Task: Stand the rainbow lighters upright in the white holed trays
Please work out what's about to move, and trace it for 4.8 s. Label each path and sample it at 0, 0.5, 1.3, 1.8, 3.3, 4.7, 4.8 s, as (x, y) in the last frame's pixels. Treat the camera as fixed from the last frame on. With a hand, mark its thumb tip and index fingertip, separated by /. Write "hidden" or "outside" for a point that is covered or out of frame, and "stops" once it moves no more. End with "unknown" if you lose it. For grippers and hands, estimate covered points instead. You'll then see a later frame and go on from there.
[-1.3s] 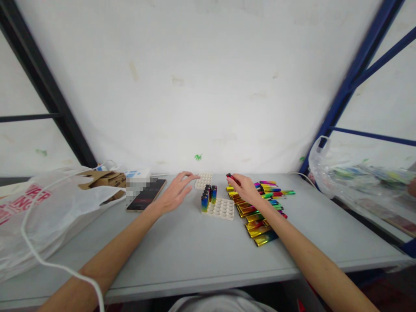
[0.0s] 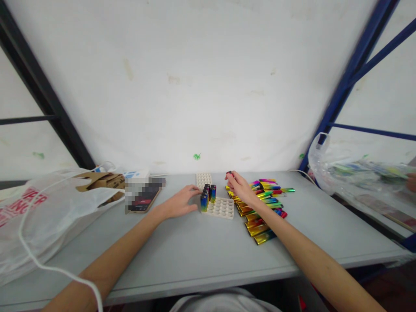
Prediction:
red and gold lighter: (231, 175) (229, 184) (230, 184) (230, 185) (214, 196) stops
left hand: (196, 207)/(205, 195) (206, 214)/(205, 199) (207, 216)/(205, 200) (210, 215)/(206, 200) stops
right hand: (227, 174)/(226, 181) (224, 176)/(230, 191) (226, 176)/(230, 188) (227, 177)/(230, 189) (221, 183)/(224, 187) (237, 177)/(235, 180) (238, 172)/(236, 177)

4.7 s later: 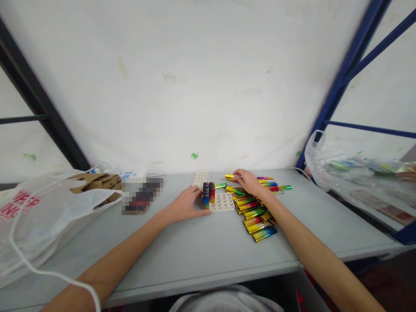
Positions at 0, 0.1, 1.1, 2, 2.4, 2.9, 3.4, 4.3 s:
silver and gold lighter: (233, 177) (234, 174) (229, 182) (226, 186) (219, 192) (213, 199) stops
green and gold lighter: (220, 186) (220, 186) (220, 186) (220, 186) (220, 186) (220, 186) (220, 186) (222, 177)
right hand: (235, 175)/(233, 178) (236, 171)/(234, 175) (224, 174)/(233, 187) (221, 174)/(225, 191) (214, 183)/(218, 187) (211, 196)/(214, 191) (225, 187)/(220, 185) (220, 179)/(219, 176)

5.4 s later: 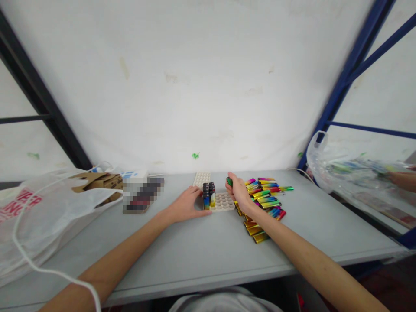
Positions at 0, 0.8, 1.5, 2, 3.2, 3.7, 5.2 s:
green and gold lighter: (229, 182) (228, 184) (213, 202) stops
bronze and gold lighter: hidden hidden hidden hidden (236, 188) (233, 179) (226, 188)
right hand: (226, 171)/(232, 187) (225, 174)/(227, 190) (209, 198)/(215, 195) (208, 203)/(214, 196) (236, 189)/(237, 192) (228, 176)/(231, 178) (224, 180)/(227, 193)

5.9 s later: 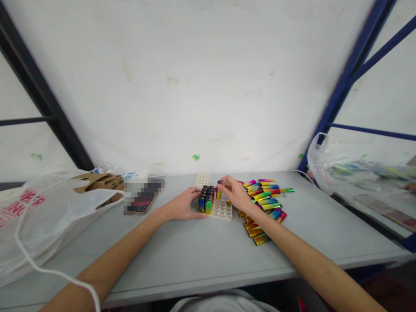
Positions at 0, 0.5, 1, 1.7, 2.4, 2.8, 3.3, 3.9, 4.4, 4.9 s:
green and gold lighter: hidden hidden (234, 197) (231, 183) (233, 182) (230, 183) (230, 182) (221, 192) stops
right hand: (217, 185)/(219, 184) (214, 199)/(217, 196) (234, 199)/(233, 200) (226, 178)/(238, 184) (225, 179)/(234, 189) (222, 181)/(232, 189) (221, 180)/(227, 188) (218, 191)/(226, 195) (218, 190)/(227, 196) (236, 186)/(231, 182)

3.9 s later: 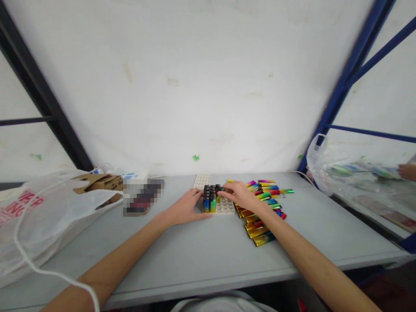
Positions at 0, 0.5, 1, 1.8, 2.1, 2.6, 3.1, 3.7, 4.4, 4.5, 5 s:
pinkish red and gold lighter: hidden hidden (232, 182) (234, 177) (234, 174) (233, 182) (232, 183) (228, 195) (221, 198) stops
right hand: (218, 192)/(226, 196) (218, 191)/(227, 197) (235, 187)/(230, 183) (231, 173)/(230, 174) (229, 173)/(228, 177) (228, 182)/(233, 190) (226, 181)/(232, 190) (220, 189)/(230, 197) (218, 197)/(224, 202) (217, 199)/(222, 203) (236, 176)/(238, 184)

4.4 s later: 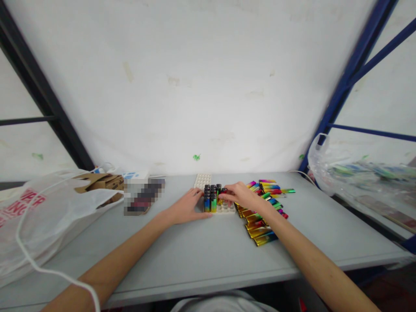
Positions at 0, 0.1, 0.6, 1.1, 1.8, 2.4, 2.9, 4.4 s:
magenta and gold lighter: (251, 185) (251, 185) (248, 185) (247, 185) (243, 176) (236, 180) (234, 182) (220, 201)
right hand: (218, 197)/(225, 202) (218, 198)/(222, 203) (237, 176)/(239, 183) (250, 186)/(247, 185) (242, 166)/(241, 173) (230, 179)/(237, 188) (228, 181)/(235, 189) (228, 187)/(234, 194)

